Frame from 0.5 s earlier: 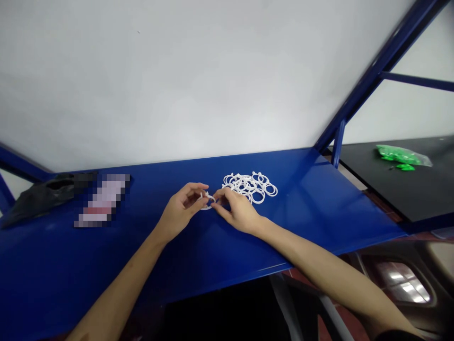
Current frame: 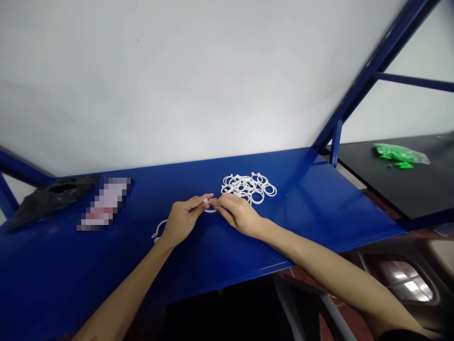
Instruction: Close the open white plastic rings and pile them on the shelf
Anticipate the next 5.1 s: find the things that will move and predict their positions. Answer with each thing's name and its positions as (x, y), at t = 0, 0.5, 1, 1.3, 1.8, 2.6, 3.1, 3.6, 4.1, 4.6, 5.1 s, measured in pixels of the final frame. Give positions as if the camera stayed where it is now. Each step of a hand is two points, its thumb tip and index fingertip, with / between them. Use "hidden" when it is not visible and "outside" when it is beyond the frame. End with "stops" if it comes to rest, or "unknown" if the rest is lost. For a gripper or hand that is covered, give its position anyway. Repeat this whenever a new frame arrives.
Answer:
white plastic ring: (210, 206) (210, 204) (271, 187) hidden hidden hidden hidden hidden hidden hidden hidden
white plastic ring: (162, 229) (162, 229) (162, 229) (162, 229) (194, 205) (220, 195) (215, 200) (220, 191) hidden hidden hidden
bunch of white plastic rings: (248, 187) (248, 187) (248, 187) (248, 187) (248, 187) (248, 187) (248, 187) (248, 187) (248, 187) (248, 187) (235, 192)
left hand: (211, 202)/(213, 197) (210, 204)/(213, 196) (167, 228)/(167, 210) (169, 239)/(169, 216) (195, 210)/(191, 189) (215, 202)/(216, 182) (212, 192)/(213, 195) (214, 195)/(216, 190) (206, 196)/(206, 189) stops
right hand: (217, 208)/(208, 207) (215, 209)/(206, 206) (273, 180)/(272, 181) (267, 183)/(265, 183) (266, 175)/(264, 176) (224, 192)/(221, 185) (221, 196)/(217, 195) (227, 189)/(221, 186) (260, 172)/(256, 172) (238, 182)/(243, 167) (231, 191)/(237, 173)

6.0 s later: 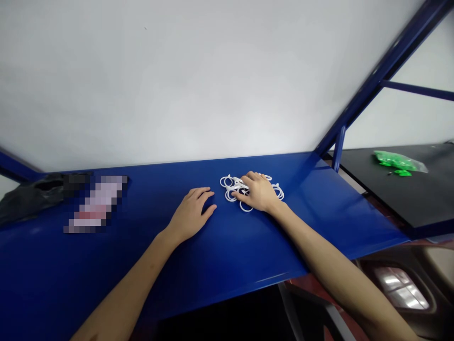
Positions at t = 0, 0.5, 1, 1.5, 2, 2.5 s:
white plastic ring: hidden hidden hidden (251, 188) (241, 193) (222, 199)
left hand: (215, 204)/(215, 194) (213, 204)/(214, 195) (214, 204)/(214, 195) (214, 204)/(215, 195) (228, 205)/(228, 194) (212, 199)/(219, 200)
right hand: (233, 192)/(240, 183) (243, 181)/(250, 181) (248, 177)/(250, 170) (246, 181)/(246, 176) (238, 185)/(234, 186) (226, 208)/(226, 203)

